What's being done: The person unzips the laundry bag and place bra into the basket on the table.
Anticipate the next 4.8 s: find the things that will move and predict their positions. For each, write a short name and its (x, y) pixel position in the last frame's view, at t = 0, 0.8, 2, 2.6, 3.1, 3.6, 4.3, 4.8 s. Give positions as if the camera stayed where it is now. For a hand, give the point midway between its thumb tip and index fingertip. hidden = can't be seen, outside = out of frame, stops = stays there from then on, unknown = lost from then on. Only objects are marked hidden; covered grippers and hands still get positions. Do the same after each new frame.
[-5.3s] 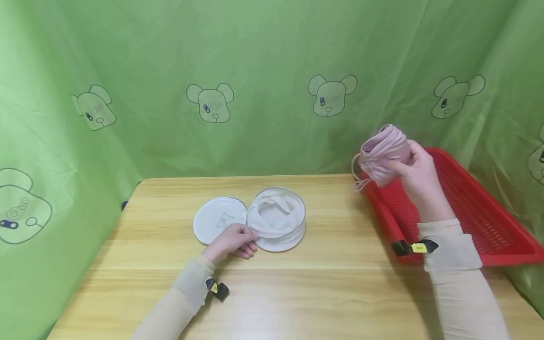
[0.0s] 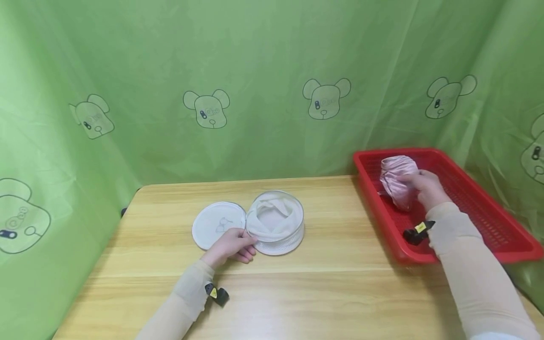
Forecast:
pink satin bra: (398, 180) (395, 186) (393, 192) stops
right hand: (410, 175) (407, 181) (408, 180) (408, 175) (412, 169) (417, 161) (432, 150) (440, 143)

